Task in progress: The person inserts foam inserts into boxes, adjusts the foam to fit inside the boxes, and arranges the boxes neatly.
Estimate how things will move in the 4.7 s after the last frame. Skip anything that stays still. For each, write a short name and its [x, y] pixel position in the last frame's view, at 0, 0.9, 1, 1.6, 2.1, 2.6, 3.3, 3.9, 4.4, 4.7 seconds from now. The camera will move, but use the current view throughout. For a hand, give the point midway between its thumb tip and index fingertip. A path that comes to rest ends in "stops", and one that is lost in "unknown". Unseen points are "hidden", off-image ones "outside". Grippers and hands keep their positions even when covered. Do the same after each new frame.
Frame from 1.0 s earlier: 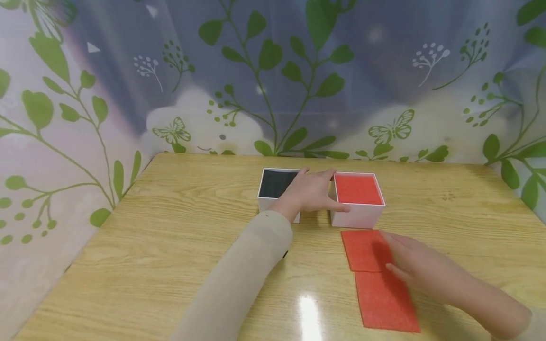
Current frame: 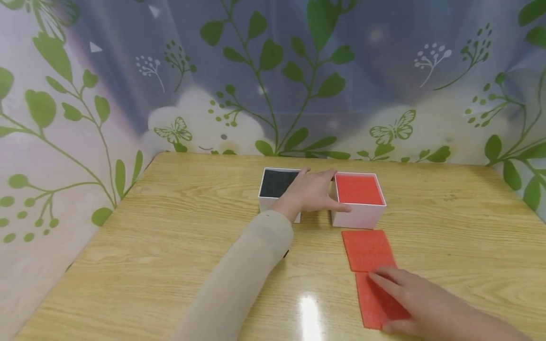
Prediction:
red square foam insert: [384, 301] [385, 304] [385, 304] [384, 307] [385, 307] [380, 300] [379, 293] [377, 268] [376, 264] [377, 259]
right hand: [367, 294] [367, 299] [367, 299] [366, 299] [364, 299] [359, 294] [365, 286] [365, 266] [362, 259] [364, 255]

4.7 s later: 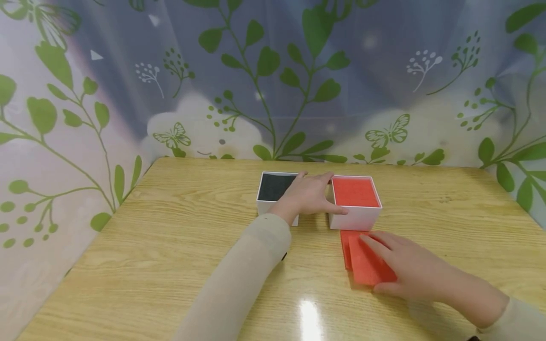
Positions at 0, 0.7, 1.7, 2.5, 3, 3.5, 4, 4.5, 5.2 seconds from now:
red square foam insert: [374, 260] [373, 245] [363, 214] [357, 202] [356, 198] [354, 194] stops
right hand: [361, 256] [359, 242] [353, 216] [348, 212] [347, 210] [345, 206] [345, 202] [342, 199] [340, 210]

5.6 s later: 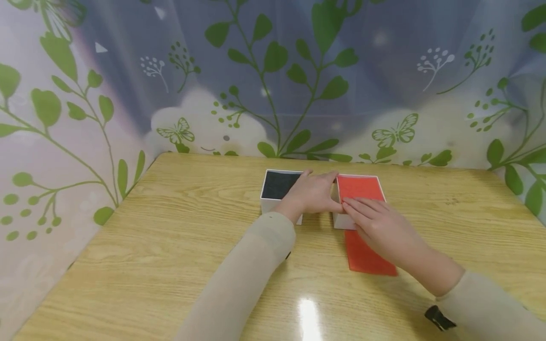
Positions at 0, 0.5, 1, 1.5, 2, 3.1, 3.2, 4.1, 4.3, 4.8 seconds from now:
right hand: [345, 214] [343, 214] [340, 214] [365, 220] [367, 219] [365, 215] [364, 214] [360, 217] [360, 217] [353, 219]

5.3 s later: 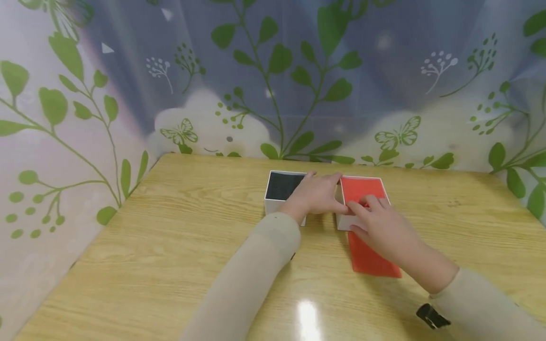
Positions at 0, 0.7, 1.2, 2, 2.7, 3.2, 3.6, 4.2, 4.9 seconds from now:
right hand: [345, 215] [341, 206] [355, 200] [364, 203] [375, 212] [376, 210] [363, 212] [361, 211] [369, 216]

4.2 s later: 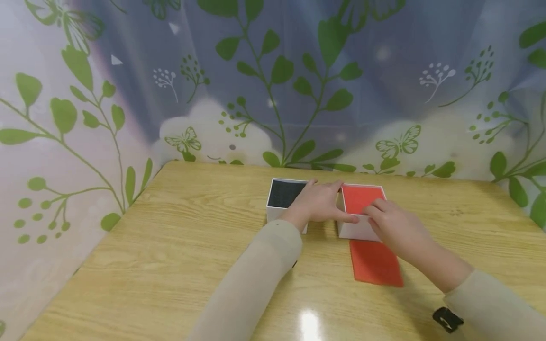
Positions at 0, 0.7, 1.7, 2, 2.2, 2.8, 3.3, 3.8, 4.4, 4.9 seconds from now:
red square foam insert: [375, 262] [375, 262] [375, 262] [374, 261] [374, 261] [376, 264] [377, 260] [383, 242] [372, 221] [369, 213]
right hand: [362, 218] [370, 223] [367, 257] [366, 262] [366, 262] [364, 261] [365, 256] [371, 240] [363, 224] [366, 222]

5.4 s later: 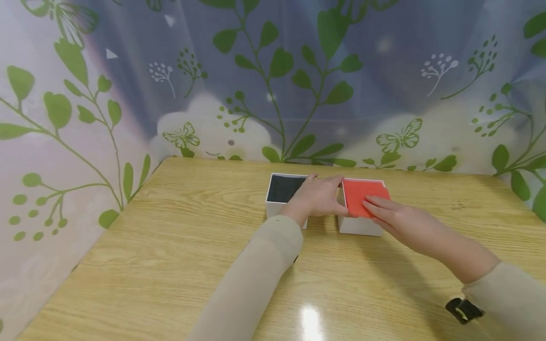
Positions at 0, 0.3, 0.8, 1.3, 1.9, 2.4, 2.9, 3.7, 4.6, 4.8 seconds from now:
right hand: [364, 213] [364, 212] [372, 208] [364, 210] [358, 211] [356, 208] [354, 205] [358, 215] [357, 215] [370, 214]

